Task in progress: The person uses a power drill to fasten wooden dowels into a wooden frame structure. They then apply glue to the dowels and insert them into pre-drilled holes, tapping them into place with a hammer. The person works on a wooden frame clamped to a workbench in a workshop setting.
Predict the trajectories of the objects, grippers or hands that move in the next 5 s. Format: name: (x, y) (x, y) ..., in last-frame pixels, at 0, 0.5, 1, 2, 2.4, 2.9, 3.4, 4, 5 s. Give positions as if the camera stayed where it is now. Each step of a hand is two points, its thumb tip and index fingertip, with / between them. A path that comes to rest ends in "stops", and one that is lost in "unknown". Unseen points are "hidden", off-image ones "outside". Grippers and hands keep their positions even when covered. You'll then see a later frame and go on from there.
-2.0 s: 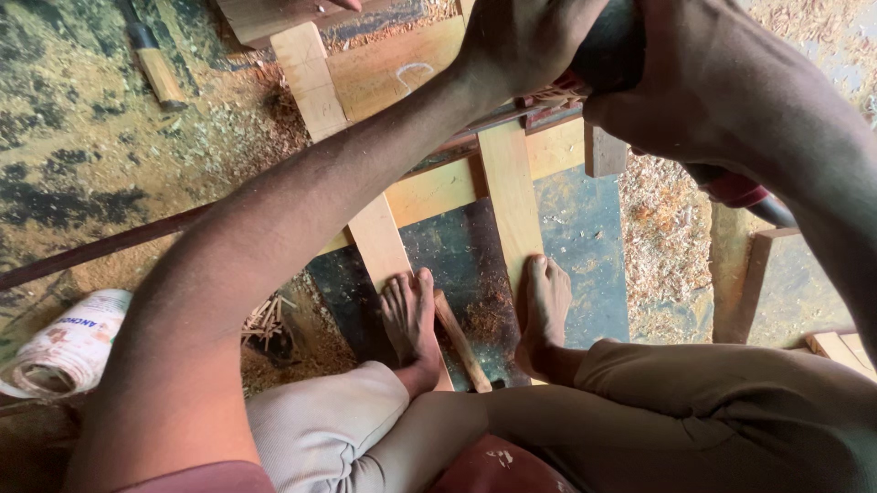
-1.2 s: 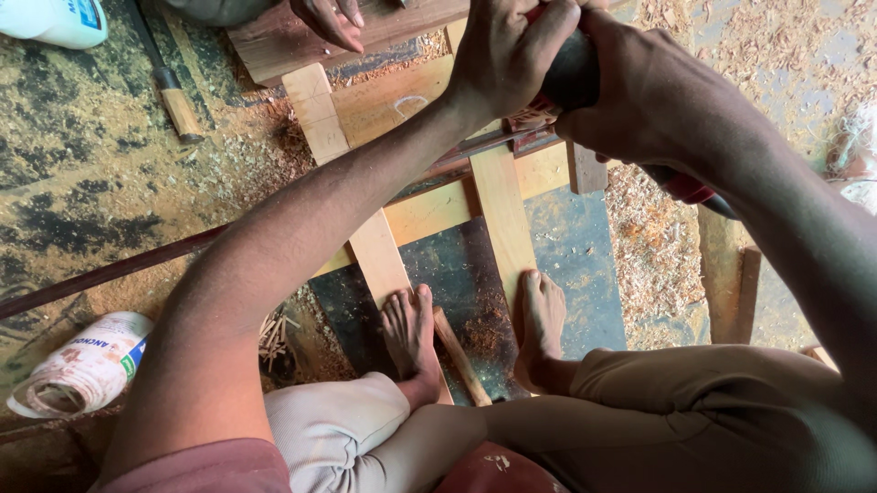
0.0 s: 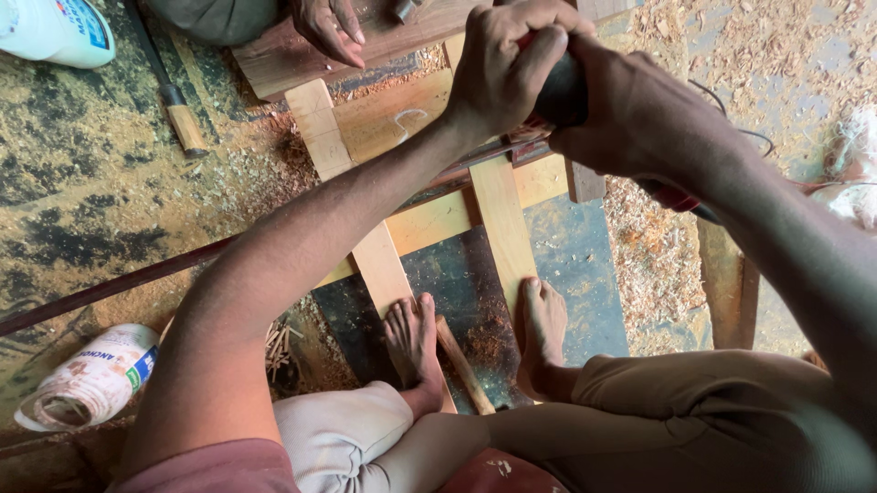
right hand: (564, 141)/(570, 71) (564, 140)/(570, 69) (563, 138)/(572, 66) (559, 132)/(563, 62) (561, 130)/(567, 63) (561, 131)/(564, 62) (561, 130)/(564, 62) (562, 128)/(561, 52) (561, 126)/(561, 59)

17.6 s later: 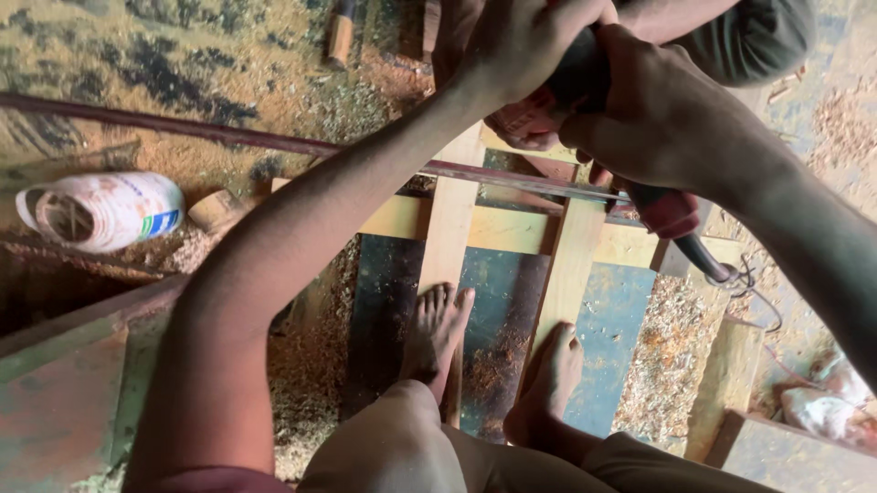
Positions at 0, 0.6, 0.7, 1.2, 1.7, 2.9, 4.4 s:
red and black power drill: (582, 85) (490, 97) (489, 95) (490, 95) (490, 104) (495, 98) (502, 102)
right hand: (576, 127)/(591, 74) (490, 129)/(504, 80) (489, 130)/(503, 82) (485, 124)/(500, 88) (483, 121)/(490, 98) (492, 122)/(507, 59) (505, 133)/(521, 77)

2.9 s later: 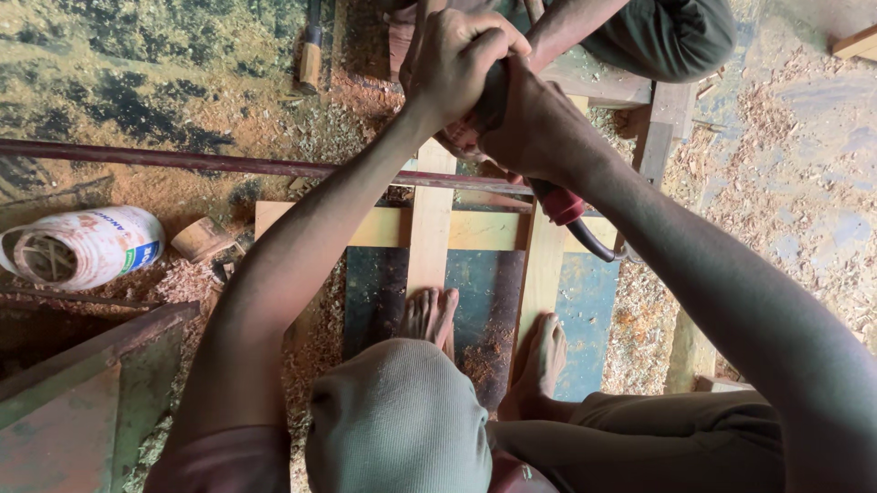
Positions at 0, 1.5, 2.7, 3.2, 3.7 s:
left hand: (502, 37)/(521, 48) (506, 43)/(528, 56) (513, 47)/(528, 61) (513, 45)/(529, 60) (508, 52)/(523, 68)
right hand: (491, 133)/(502, 74) (500, 143)/(514, 91) (496, 136)/(514, 77) stops

